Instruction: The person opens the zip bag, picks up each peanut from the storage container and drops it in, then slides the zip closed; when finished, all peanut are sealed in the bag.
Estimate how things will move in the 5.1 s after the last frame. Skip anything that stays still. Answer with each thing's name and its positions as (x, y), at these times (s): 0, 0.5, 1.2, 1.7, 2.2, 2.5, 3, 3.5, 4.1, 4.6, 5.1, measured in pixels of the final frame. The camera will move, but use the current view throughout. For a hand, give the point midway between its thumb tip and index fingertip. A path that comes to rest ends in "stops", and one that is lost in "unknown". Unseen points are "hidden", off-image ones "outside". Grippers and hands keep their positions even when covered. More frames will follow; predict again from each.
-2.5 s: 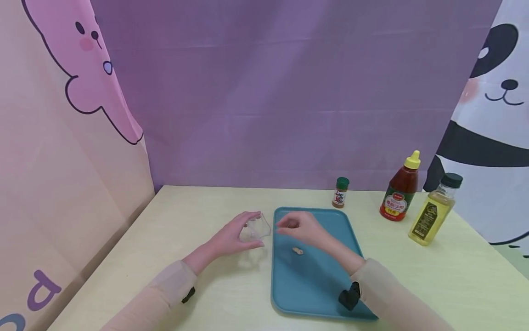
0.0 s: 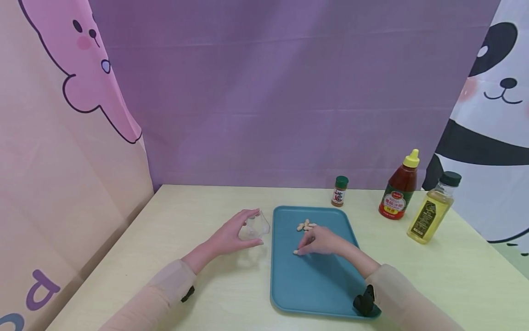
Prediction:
peanut in shell: (296, 252) (292, 236) (263, 224) hidden hidden hidden hidden hidden hidden hidden hidden
right hand: (307, 248) (302, 234) (274, 222) (272, 224) (283, 218) (296, 216) (311, 217) (316, 224) (315, 235) stops

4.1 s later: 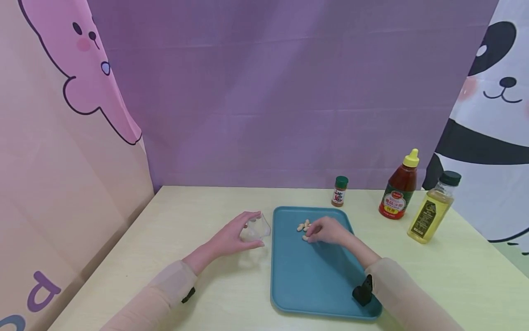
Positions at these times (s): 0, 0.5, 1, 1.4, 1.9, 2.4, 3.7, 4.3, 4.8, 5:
peanut in shell: (306, 238) (305, 241) (303, 240) (293, 232) (270, 223) (262, 229) hidden hidden hidden hidden
right hand: (315, 235) (313, 238) (313, 238) (303, 230) (282, 221) (274, 226) (305, 217) (315, 223) (316, 230) (315, 234)

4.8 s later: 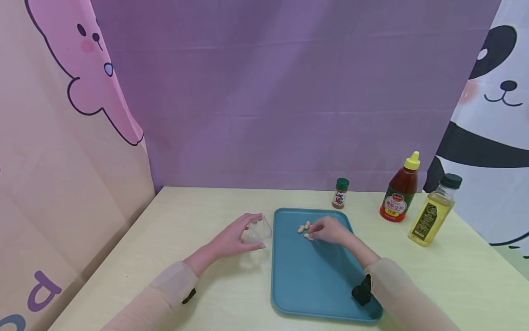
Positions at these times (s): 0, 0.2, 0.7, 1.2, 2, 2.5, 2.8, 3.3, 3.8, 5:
peanut in shell: (308, 235) (306, 238) (306, 240) (302, 237) (271, 226) (261, 230) hidden hidden hidden hidden
right hand: (317, 232) (316, 236) (316, 238) (311, 235) (282, 225) (273, 227) (273, 227) (280, 222) (300, 214) (322, 222)

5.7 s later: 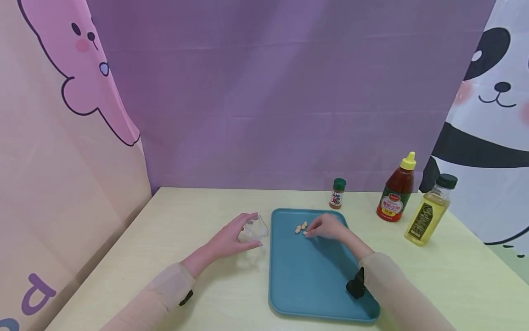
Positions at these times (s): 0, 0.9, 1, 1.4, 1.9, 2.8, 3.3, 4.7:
peanut in shell: (307, 234) (284, 223) (280, 223) (268, 226) hidden hidden hidden hidden
peanut in shell: (304, 225) (304, 225) (304, 225) (304, 225) (304, 225) (304, 225) (304, 225) (304, 237)
right hand: (315, 231) (293, 223) (290, 223) (278, 225) (272, 227) (291, 217) (305, 216) (314, 233)

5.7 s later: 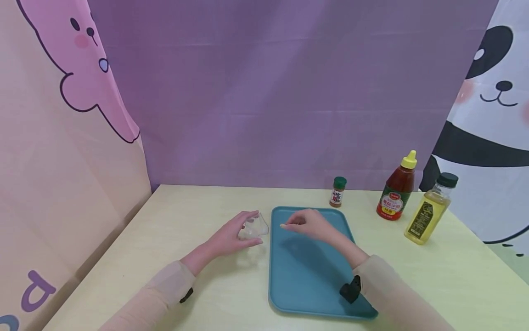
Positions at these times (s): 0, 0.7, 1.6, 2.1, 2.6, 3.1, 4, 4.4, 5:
peanut in shell: (283, 225) (263, 226) hidden hidden hidden hidden hidden hidden hidden
peanut in shell: (298, 228) (298, 228) (298, 228) (298, 228) (298, 228) (298, 231) (294, 234) (291, 229) (270, 222)
right hand: (294, 225) (274, 225) (283, 216) (299, 216) (307, 220) (308, 224) (304, 232) (301, 227) (281, 221)

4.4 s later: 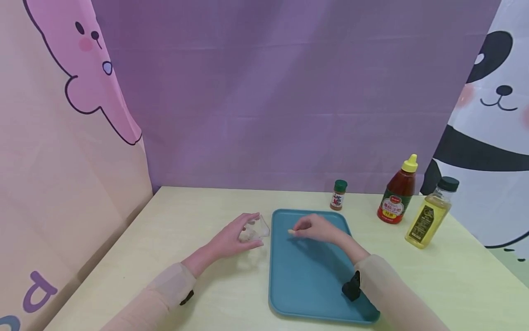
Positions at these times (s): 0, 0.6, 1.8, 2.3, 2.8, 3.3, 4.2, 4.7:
clear zip bag: (253, 231) (252, 230) (253, 231) (253, 230) (253, 233) (256, 234) (253, 242) (248, 228)
peanut in shell: (292, 232) (270, 224) hidden hidden hidden hidden hidden hidden
left hand: (272, 225) (271, 224) (271, 223) (266, 217) (268, 220) (270, 221) (263, 224) (258, 205)
right hand: (301, 230) (281, 223) (277, 218) (272, 219) (275, 221) (277, 227) (272, 227) (282, 221)

